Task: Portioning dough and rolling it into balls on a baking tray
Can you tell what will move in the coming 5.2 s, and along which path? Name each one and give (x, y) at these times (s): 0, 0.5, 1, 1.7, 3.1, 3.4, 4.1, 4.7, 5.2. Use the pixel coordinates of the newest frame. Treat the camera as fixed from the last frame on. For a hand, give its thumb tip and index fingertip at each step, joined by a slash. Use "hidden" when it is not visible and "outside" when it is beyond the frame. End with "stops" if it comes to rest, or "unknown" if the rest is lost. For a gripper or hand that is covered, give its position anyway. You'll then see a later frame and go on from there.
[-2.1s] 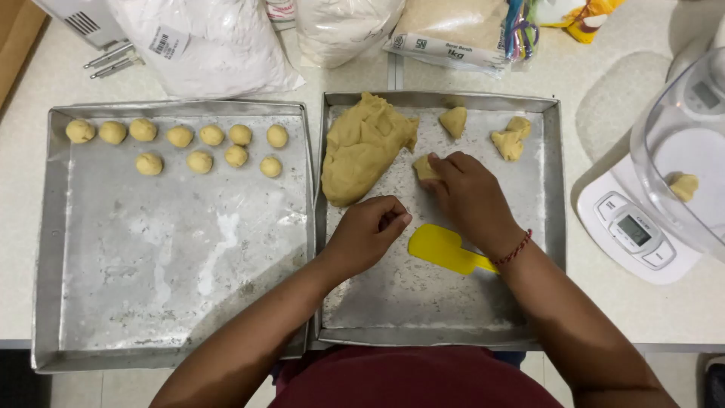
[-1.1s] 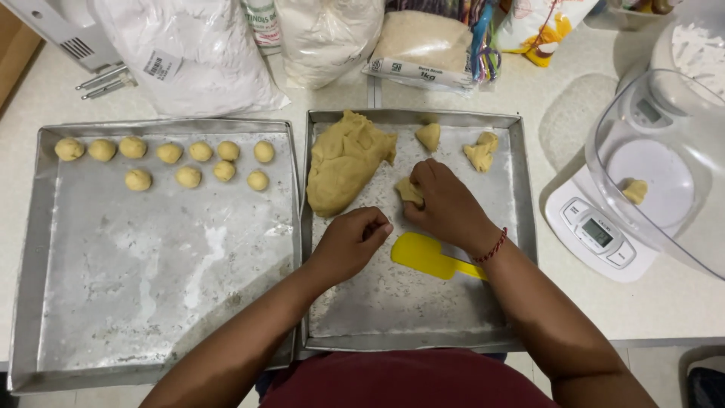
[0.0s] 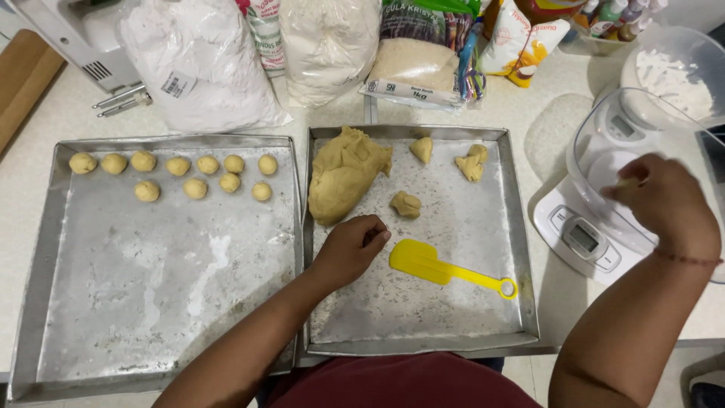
small dough portion: (626, 185) hidden hidden (467, 206) (603, 176) stops
left hand: (387, 233)/(383, 243) (393, 233)/(395, 245) (394, 236)/(387, 244) (391, 254)/(383, 265) (403, 247)/(410, 241) (437, 390)/(414, 404) (331, 227)/(332, 233) (282, 119)/(290, 124) unknown
right hand: (603, 192)/(623, 180) (384, 247)/(379, 223) (390, 245)/(386, 232) (451, 212)/(445, 198) (406, 218)/(408, 192) (399, 208)/(408, 192) stops

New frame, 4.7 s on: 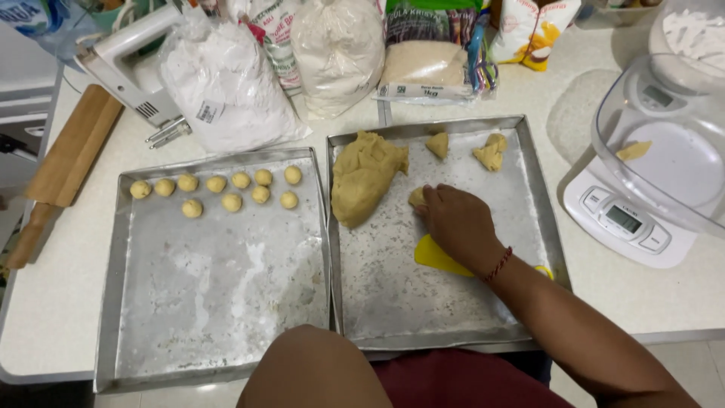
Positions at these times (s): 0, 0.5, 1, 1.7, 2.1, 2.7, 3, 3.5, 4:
small dough portion: (633, 150) (633, 150) (633, 150) (633, 150) (633, 150) (631, 154) (627, 150) (390, 249) (391, 233)
small lump of dough: (417, 198) (416, 198) (419, 202) (410, 215) (403, 234) (421, 186) stops
right hand: (419, 208)/(428, 189) (418, 207)/(426, 189) (421, 213)/(426, 191) (408, 226)/(407, 201) (395, 240)/(400, 227) (627, 152)/(644, 137) (622, 157)/(632, 146) (390, 249)/(386, 237) (393, 244)/(391, 208)

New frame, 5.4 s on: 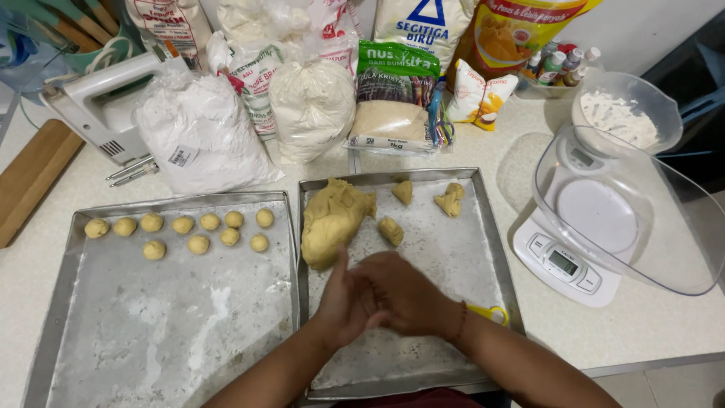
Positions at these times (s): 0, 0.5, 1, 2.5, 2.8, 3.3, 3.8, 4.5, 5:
left hand: (339, 242)/(394, 260) (316, 243)/(359, 265) (333, 250)/(373, 256) (337, 245)/(370, 257) (336, 255)/(370, 270) (337, 243)/(358, 270) (323, 242)/(386, 256) (330, 242)/(381, 258) (339, 241)/(372, 252)
right hand: (375, 324)/(350, 280) (360, 305)/(342, 285) (357, 287)/(346, 273) (363, 289)/(353, 272) (366, 292)/(353, 280) (358, 304)/(355, 287) (359, 323)/(342, 282) (367, 321)/(350, 273) (368, 290)/(354, 267)

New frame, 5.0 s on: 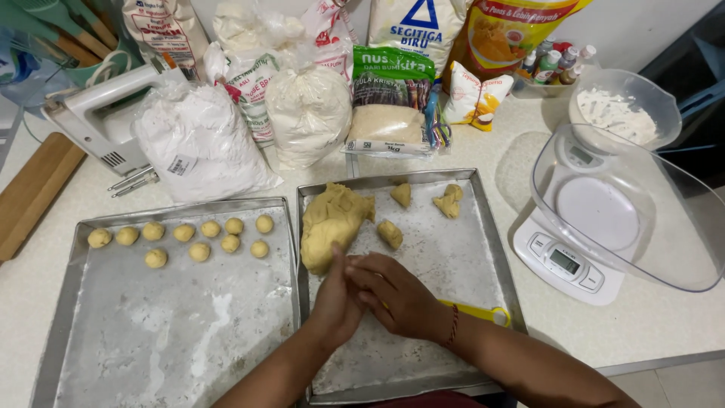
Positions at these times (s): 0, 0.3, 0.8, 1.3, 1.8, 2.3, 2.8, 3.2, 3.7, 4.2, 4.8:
small dough portion: hidden hidden (369, 268) (367, 269) (365, 271) (365, 278) (365, 287) (362, 288) (358, 290) (354, 291) (352, 302)
left hand: (335, 245)/(369, 255) (331, 250)/(359, 271) (351, 251)/(384, 265) (366, 259)/(384, 252) (381, 269)/(390, 259) (349, 252)/(389, 260) (359, 256)/(386, 255) (355, 254)/(369, 268) (332, 251)/(365, 273) (339, 250)/(369, 263) (324, 246)/(370, 269)
right hand: (363, 294)/(349, 270) (360, 294)/(345, 280) (373, 275)/(367, 253) (367, 274)/(359, 256) (372, 272)/(362, 251) (363, 289)/(359, 260) (363, 287)/(356, 264) (348, 299)/(349, 282) (362, 294)/(349, 293) (354, 297)/(353, 279) (355, 309)/(348, 294)

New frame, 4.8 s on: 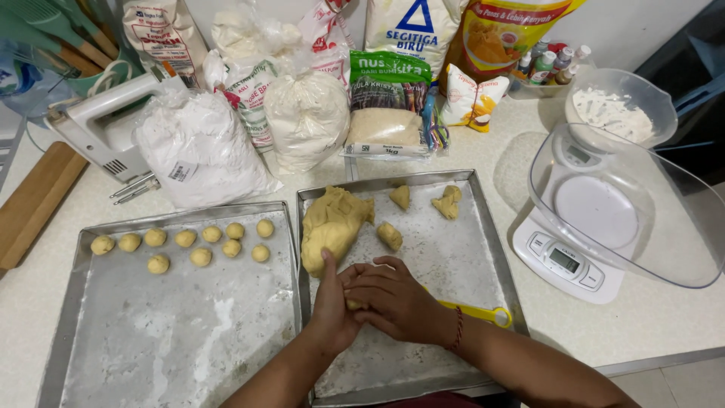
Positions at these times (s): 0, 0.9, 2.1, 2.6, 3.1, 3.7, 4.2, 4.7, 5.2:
left hand: (325, 248)/(371, 271) (324, 245)/(370, 261) (330, 244)/(388, 253) (316, 248)/(382, 247) (358, 261)/(411, 252) (360, 286)/(376, 250) (371, 289)/(370, 235) (365, 251)/(403, 235) (335, 244)/(394, 253)
right hand: (357, 311)/(349, 296) (357, 303)/(349, 292) (357, 319)/(345, 273) (362, 303)/(341, 283) (372, 306)/(368, 240) (360, 326)/(349, 251) (364, 344)/(342, 262) (363, 312)/(341, 230) (366, 297)/(350, 280)

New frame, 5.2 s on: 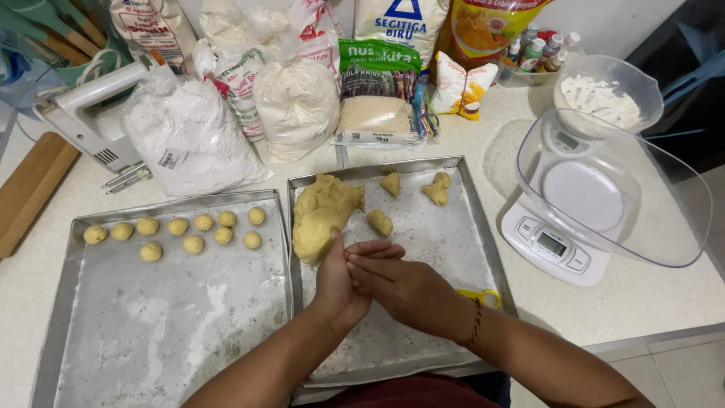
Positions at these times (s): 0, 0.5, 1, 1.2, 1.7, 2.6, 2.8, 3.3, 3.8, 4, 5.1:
small dough portion: hidden (369, 265) (335, 260) (161, 225) (125, 258) (131, 252) (142, 247) stops
small lump of dough: (379, 222) (379, 222) (379, 222) (379, 222) (379, 222) (379, 222) (379, 222) (378, 221) (367, 264) (362, 265) (467, 233)
left hand: (330, 232)/(389, 241) (327, 223)/(376, 217) (336, 267)/(341, 247) (178, 243)/(166, 220) (145, 264)/(130, 239) (127, 262)/(130, 241) (139, 259)/(142, 239) (238, 233)/(237, 213) (379, 266)/(380, 255) (375, 269)/(373, 264) (380, 281)/(378, 284)
right hand: (360, 282)/(344, 266) (376, 275)/(369, 248) (375, 286)/(371, 246) (389, 281)/(382, 265) (395, 271)/(391, 259) (395, 270)/(391, 258) (398, 268)/(396, 257) (382, 236)/(389, 215) (374, 279)/(360, 255) (371, 277)/(374, 268) (467, 252)/(457, 233)

